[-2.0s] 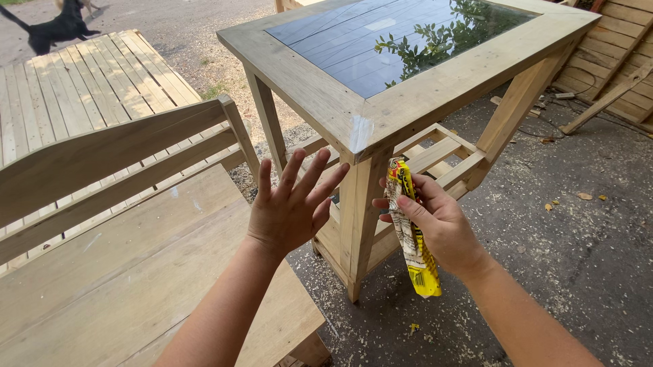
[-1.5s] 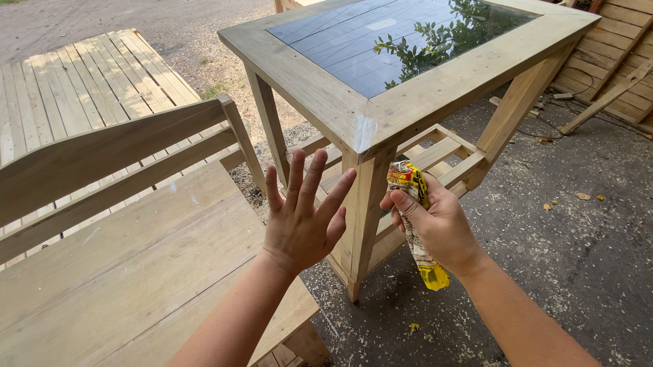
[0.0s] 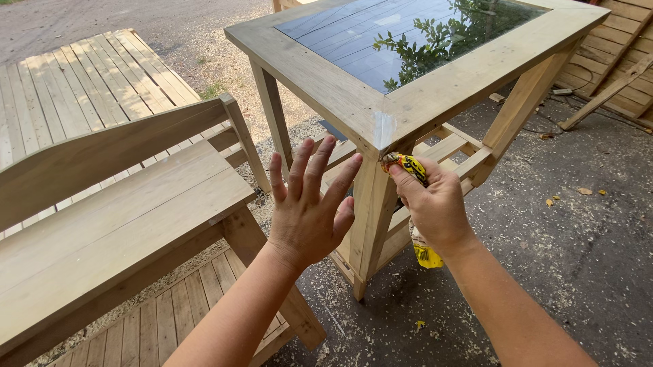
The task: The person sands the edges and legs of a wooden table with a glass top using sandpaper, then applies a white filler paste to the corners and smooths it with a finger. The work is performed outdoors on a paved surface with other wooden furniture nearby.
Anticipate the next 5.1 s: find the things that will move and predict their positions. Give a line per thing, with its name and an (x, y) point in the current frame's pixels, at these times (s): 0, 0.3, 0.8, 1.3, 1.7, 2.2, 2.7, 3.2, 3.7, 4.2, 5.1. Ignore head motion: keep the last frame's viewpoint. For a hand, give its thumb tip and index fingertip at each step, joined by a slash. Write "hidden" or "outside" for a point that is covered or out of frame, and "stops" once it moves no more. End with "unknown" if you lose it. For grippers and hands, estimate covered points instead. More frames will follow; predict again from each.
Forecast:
yellow tube of filler paste: (418, 208) (416, 206) (421, 207) (446, 206) (445, 213) (449, 214) (447, 216) (446, 215) (443, 216) (444, 216) (423, 214)
left hand: (351, 197)/(358, 155) (358, 196)/(365, 154) (348, 187)/(385, 156) (352, 183)/(385, 148) (349, 189)/(381, 159) (352, 193)/(383, 161) (346, 189)/(380, 164) (344, 192)/(375, 162) (353, 187)/(375, 154) (351, 185)/(376, 156) (361, 198)/(383, 165)
right hand: (395, 170)/(391, 178) (390, 165)/(385, 167) (388, 164)/(385, 171) (429, 164)/(427, 170) (425, 174)/(425, 179) (431, 174)/(425, 177) (427, 178)/(424, 181) (427, 177)/(424, 179) (424, 178)/(419, 181) (425, 179)/(421, 183) (419, 197)/(408, 174)

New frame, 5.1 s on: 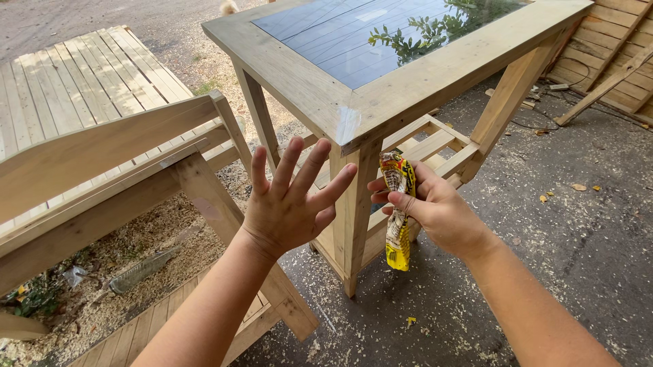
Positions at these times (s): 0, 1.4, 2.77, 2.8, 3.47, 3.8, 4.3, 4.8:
yellow tube of filler paste: (399, 211) (394, 201) (423, 207) (426, 209) (435, 213) stops
left hand: (337, 195)/(356, 162) (317, 190)/(334, 153) (332, 184)/(352, 145) (332, 184)/(352, 145) (336, 186)/(357, 144) (327, 192)/(348, 148) (334, 183)/(356, 143) (335, 184)/(353, 145)
right hand: (395, 194)/(385, 170) (366, 166)/(363, 173) (393, 163)/(389, 168) (399, 164)/(395, 169) (411, 170)/(406, 176) (413, 170)/(410, 179) (413, 173)/(412, 182) (410, 175)/(408, 185)

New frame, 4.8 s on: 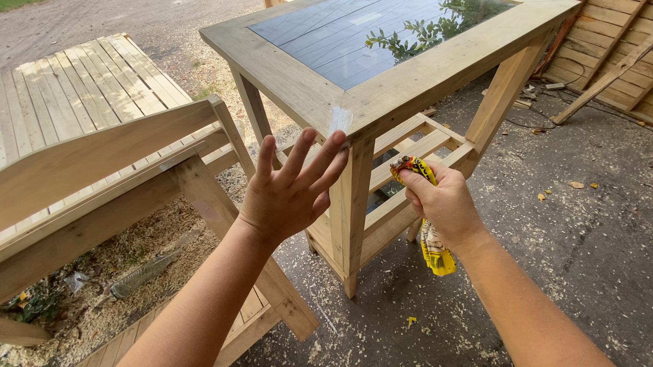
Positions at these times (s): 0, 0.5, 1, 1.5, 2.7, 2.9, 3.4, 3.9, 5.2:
yellow tube of filler paste: (430, 214) (424, 214) (423, 213) (423, 212) (418, 211) (417, 211) (419, 211) (413, 210) (374, 198)
left hand: (331, 183)/(348, 145) (315, 187)/(340, 149) (312, 191)/(337, 150) (309, 189)/(334, 152) (309, 183)/(335, 153) (316, 183)/(343, 158) (311, 184)/(343, 157) (304, 186)/(331, 153) (311, 193)/(336, 155)
right hand: (404, 173)/(403, 183) (398, 173)/(397, 183) (398, 171)/(396, 180) (397, 171)/(395, 180) (393, 172)/(390, 179) (393, 170)/(389, 178) (394, 171)/(390, 178) (390, 172)/(389, 183) (348, 154)/(352, 166)

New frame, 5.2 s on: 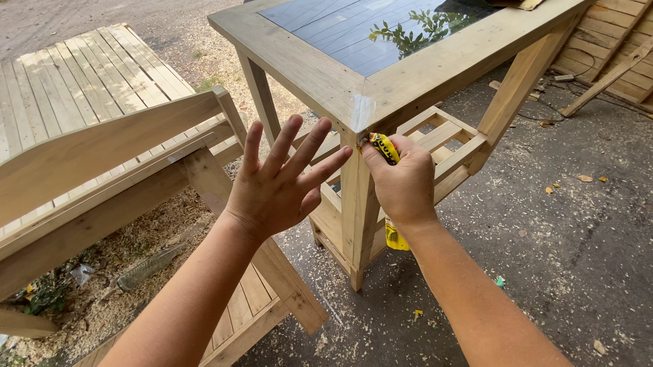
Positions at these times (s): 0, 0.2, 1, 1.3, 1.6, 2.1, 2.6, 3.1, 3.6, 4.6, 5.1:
yellow tube of filler paste: (392, 190) (402, 199) (428, 208) (426, 208) (424, 210) (424, 208) (422, 204) (422, 190) (445, 181) (442, 131) (445, 117)
left hand: (324, 185)/(353, 146) (329, 185)/(362, 148) (330, 178)/(358, 140) (353, 170)/(377, 131) (347, 174)/(367, 135) (326, 178)/(351, 138) (312, 175)/(344, 144) (341, 180)/(355, 143) (355, 210)/(384, 178) (451, 126)/(402, 57) (441, 97)/(419, 38)
right hand: (365, 144)/(368, 157) (373, 150)/(374, 162) (411, 169)/(410, 176) (409, 170)/(407, 172) (407, 172)/(403, 174) (408, 170)/(407, 173) (417, 176)/(418, 162) (423, 159)/(424, 146) (439, 149)/(431, 155) (460, 105)/(452, 103) (474, 94)/(460, 92)

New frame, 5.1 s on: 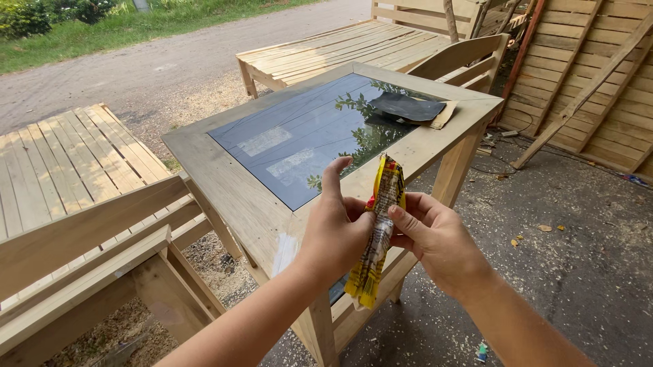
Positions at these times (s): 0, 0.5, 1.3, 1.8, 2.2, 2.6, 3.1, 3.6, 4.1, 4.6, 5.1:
yellow tube of filler paste: (379, 230) (431, 229) (466, 183) (496, 152) (515, 111) (481, 107) (458, 109) (456, 112) (452, 113) stops
left hand: (370, 216)/(346, 163) (443, 197)/(393, 150) (466, 165)/(420, 121) (460, 132)/(425, 98) (450, 118)/(433, 92) (435, 123)/(418, 101) (411, 133)/(402, 100) (420, 135)/(405, 106) (422, 135)/(410, 111) (427, 136)/(416, 119) (429, 136)/(416, 123)
right hand: (401, 209)/(392, 202) (439, 203)/(438, 197) (470, 161)/(469, 163) (485, 123)/(471, 123) (484, 101)/(478, 104) (455, 110)/(448, 110) (438, 118)/(432, 120) (443, 119)/(438, 119) (439, 117)/(437, 118) (441, 115)/(439, 117) (435, 116)/(436, 118)

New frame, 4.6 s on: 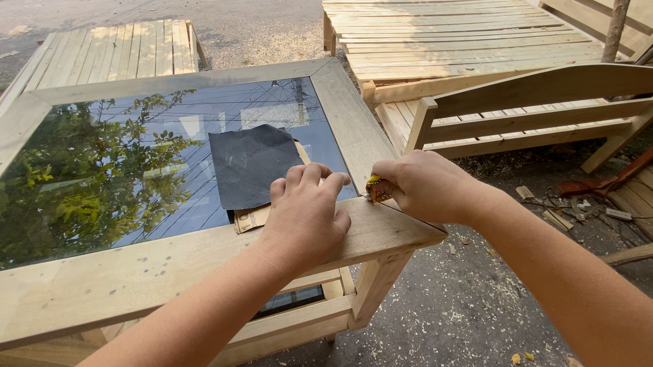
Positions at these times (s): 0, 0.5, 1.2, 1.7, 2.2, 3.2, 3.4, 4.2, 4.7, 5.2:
yellow tube of filler paste: (408, 192) (407, 188) (412, 187) (427, 186) (470, 205) (469, 208) (473, 209) (470, 210) (455, 206) (451, 207)
left hand: (338, 213)/(344, 179) (345, 215)/(348, 183) (351, 216)/(363, 181) (350, 216)/(355, 190) (347, 215)/(359, 191) (377, 229)/(388, 202) (393, 237)/(398, 205) (360, 229)/(334, 187) (379, 226)/(347, 185) (392, 234)/(361, 191)
right hand: (387, 190)/(385, 189) (377, 187)/(383, 189) (384, 189)/(388, 189) (392, 191)/(397, 196) (434, 182)/(424, 186) (448, 172)/(437, 177) (452, 174)/(439, 175) (449, 176)/(439, 178) (437, 170)/(428, 173) (433, 170)/(424, 172)

